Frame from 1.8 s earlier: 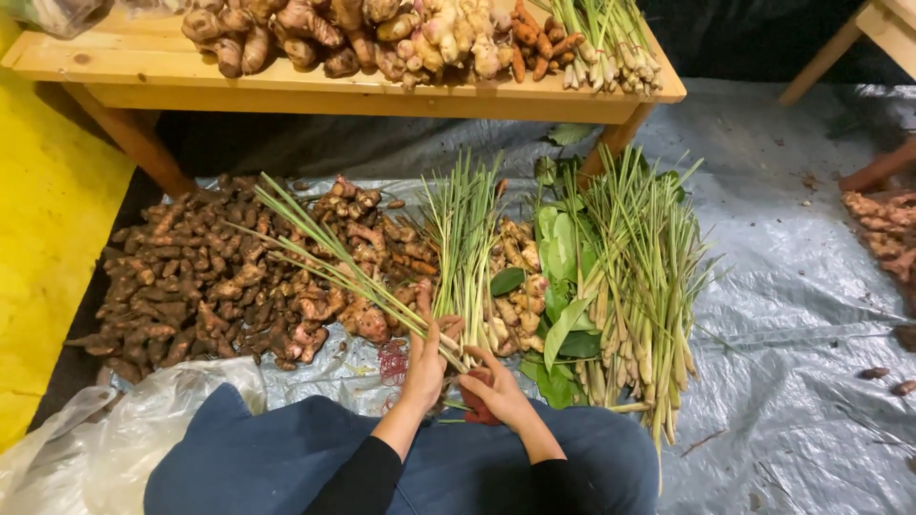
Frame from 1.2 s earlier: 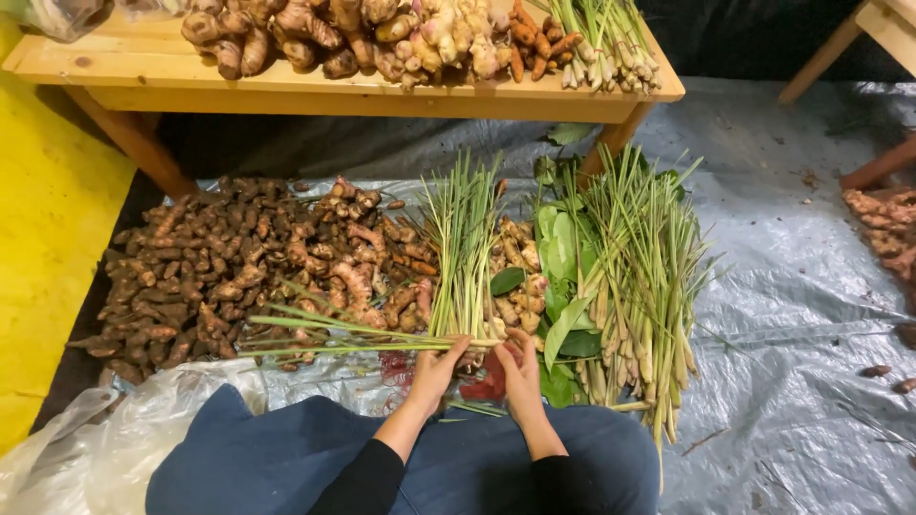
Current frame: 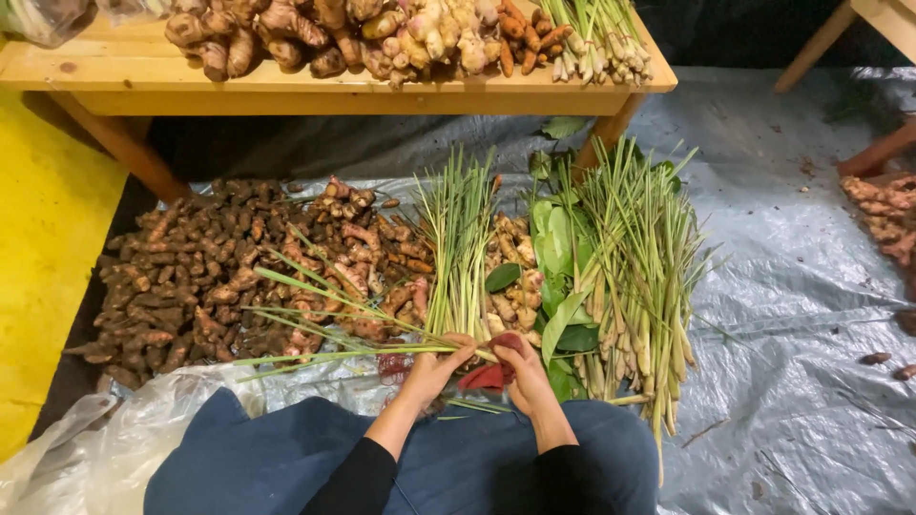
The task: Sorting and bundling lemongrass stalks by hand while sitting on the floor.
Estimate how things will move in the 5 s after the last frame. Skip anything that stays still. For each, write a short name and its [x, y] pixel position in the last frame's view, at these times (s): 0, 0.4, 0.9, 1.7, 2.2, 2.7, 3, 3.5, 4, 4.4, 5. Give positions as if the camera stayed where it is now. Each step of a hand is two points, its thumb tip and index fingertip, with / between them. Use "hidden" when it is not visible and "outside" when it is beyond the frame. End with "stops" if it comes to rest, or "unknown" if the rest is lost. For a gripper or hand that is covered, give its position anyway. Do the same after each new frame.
red cloth: [490, 372] [496, 356] [501, 366] [594, 342] [587, 310] [580, 282] [587, 315] [579, 301] [563, 318] [575, 315] [550, 352]
small bunch of lemongrass stalks: [372, 345] [364, 350] [383, 411] [452, 260] hidden hidden hidden hidden hidden hidden hidden
small bunch of lemongrass stalks: hidden hidden hidden hidden [589, 258] [588, 255] [585, 250] [579, 245] [560, 259] [569, 260] [552, 272]
long light green leaf: [561, 322] [561, 322] [561, 322] [561, 322] [561, 322] [561, 322] [561, 322] [561, 322] [551, 331] [544, 341] hidden
left hand: [473, 350]/[471, 343] [466, 343]/[461, 335] [481, 367]/[483, 358] [456, 311]/[446, 283] [447, 313]/[443, 288] [442, 330]/[433, 313] [446, 314]/[439, 301] [471, 314]/[470, 297] [554, 308]/[531, 298] [527, 362]/[529, 355] [527, 283]/[553, 299]
right hand: [495, 347]/[502, 333] [511, 333]/[510, 329] [507, 338]/[508, 330] [621, 320]/[623, 319] [562, 290]/[577, 287] [569, 288]/[590, 277] [583, 275]/[581, 282] [581, 265]/[577, 264] [558, 284]/[564, 276] [571, 283]/[578, 275] [552, 314]/[557, 301]

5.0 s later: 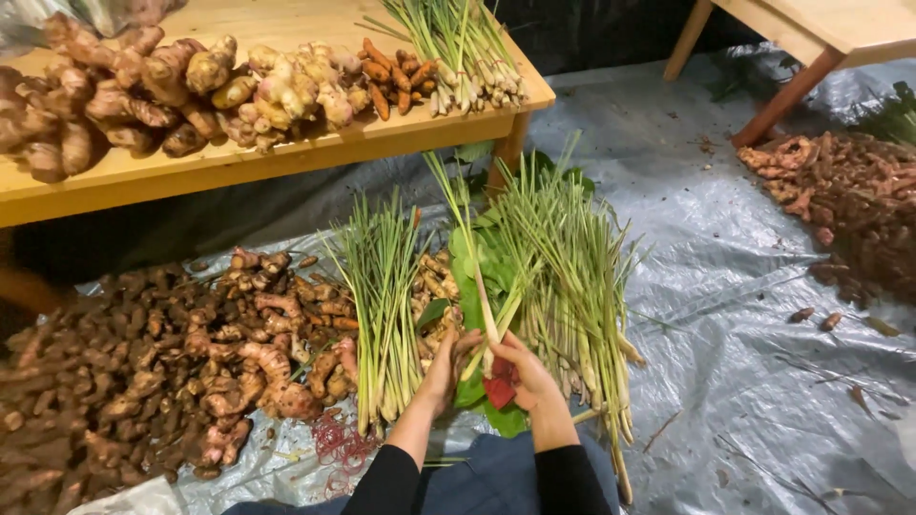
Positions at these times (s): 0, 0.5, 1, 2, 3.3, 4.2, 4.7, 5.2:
red cloth: [499, 386] [504, 401] [429, 402] [385, 422] [419, 398] [360, 460] [397, 424] [416, 403]
small bunch of lemongrass stalks: [487, 303] [456, 309] [335, 344] [270, 355] [244, 404] [258, 379] [382, 325] [407, 328]
left hand: [454, 326]/[487, 334] [443, 373]/[449, 362] [355, 412]/[362, 391] [338, 415]/[333, 396] [284, 419]/[274, 412] [314, 409]/[292, 392] [379, 426]/[382, 406] [382, 432]/[387, 423]
right hand: [494, 347]/[499, 330] [493, 361]/[496, 341] [444, 388]/[431, 370] [379, 433]/[385, 407] [419, 394]/[438, 381] [350, 477]/[344, 450] [387, 421]/[384, 411] [419, 386]/[416, 378]

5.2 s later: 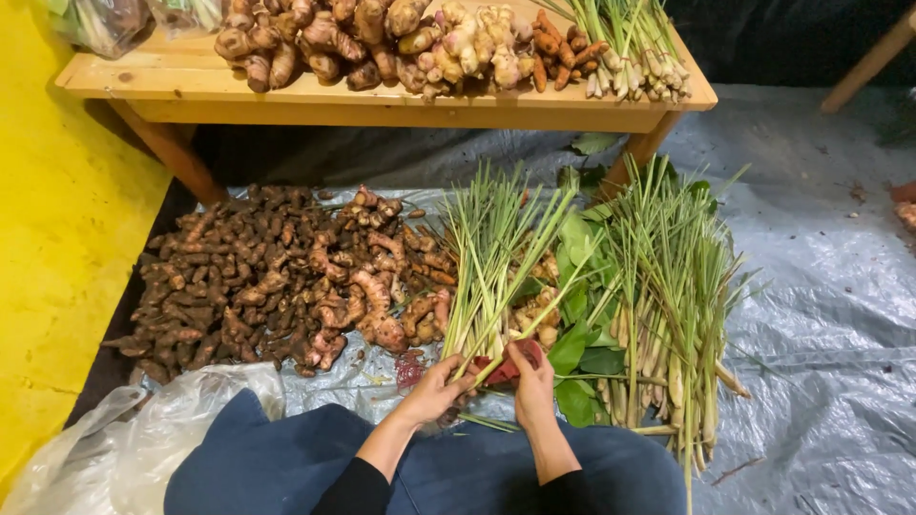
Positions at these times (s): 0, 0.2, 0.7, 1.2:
red cloth: [508, 363] [550, 347] [496, 361] [489, 363]
small bunch of lemongrass stalks: [515, 293] [525, 304] [500, 278] [469, 287]
left hand: [472, 380]/[477, 374] [474, 385]/[478, 379] [469, 367]/[470, 361] [445, 351]/[454, 340]
right hand: [515, 349]/[512, 342] [568, 333]/[568, 327] [485, 356]/[492, 336] [489, 342]/[485, 336]

